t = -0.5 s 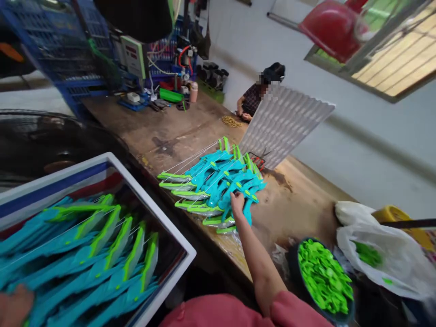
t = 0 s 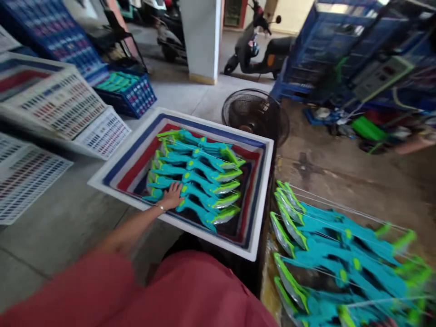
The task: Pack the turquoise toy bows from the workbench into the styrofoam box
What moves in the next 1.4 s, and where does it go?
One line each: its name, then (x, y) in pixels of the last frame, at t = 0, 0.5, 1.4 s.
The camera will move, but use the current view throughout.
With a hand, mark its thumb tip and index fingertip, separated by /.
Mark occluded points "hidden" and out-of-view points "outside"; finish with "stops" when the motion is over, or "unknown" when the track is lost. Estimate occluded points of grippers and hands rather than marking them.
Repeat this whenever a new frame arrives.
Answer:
left hand: (183, 196)/(181, 184) (181, 209)/(184, 200) (189, 208)/(188, 188)

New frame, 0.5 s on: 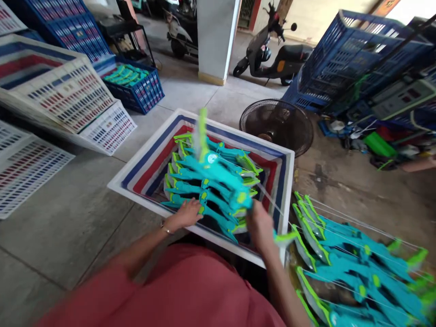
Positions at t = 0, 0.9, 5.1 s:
left hand: (200, 216)/(201, 206) (205, 214)/(202, 192) unknown

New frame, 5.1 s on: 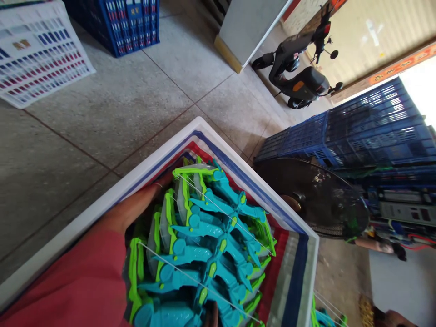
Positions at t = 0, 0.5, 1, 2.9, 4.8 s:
turquoise toy bow with green tips: hidden hidden (192, 299) outside outside

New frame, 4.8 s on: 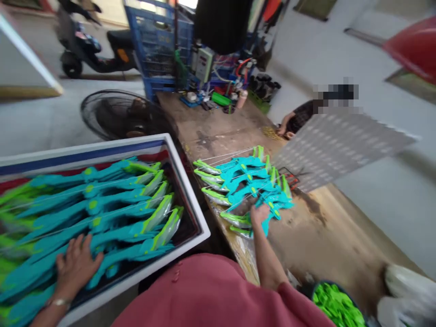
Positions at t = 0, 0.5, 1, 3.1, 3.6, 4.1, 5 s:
turquoise toy bow with green tips: (262, 205) (288, 217) (198, 164) hidden hidden hidden hidden
turquoise toy bow with green tips: hidden hidden hidden hidden hidden (191, 165) (95, 192)
left hand: (98, 251)/(88, 234) (104, 251)/(96, 234) (112, 248)/(105, 230) (105, 228)/(96, 213) (113, 225)/(102, 211) (115, 225)/(104, 211) (114, 218)/(107, 205)
right hand: (254, 205)/(257, 204) (281, 203)/(277, 204) (196, 187)/(202, 181) unknown

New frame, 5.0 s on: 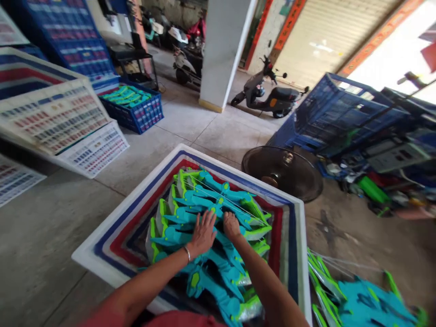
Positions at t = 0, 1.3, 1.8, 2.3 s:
left hand: (213, 229)/(215, 214) (208, 214)/(211, 198) (212, 217)/(215, 201) (217, 219)/(219, 203)

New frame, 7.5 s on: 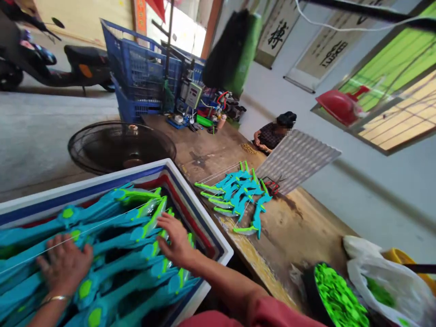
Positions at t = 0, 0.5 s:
right hand: (157, 239)/(156, 224) (249, 214)/(250, 214)

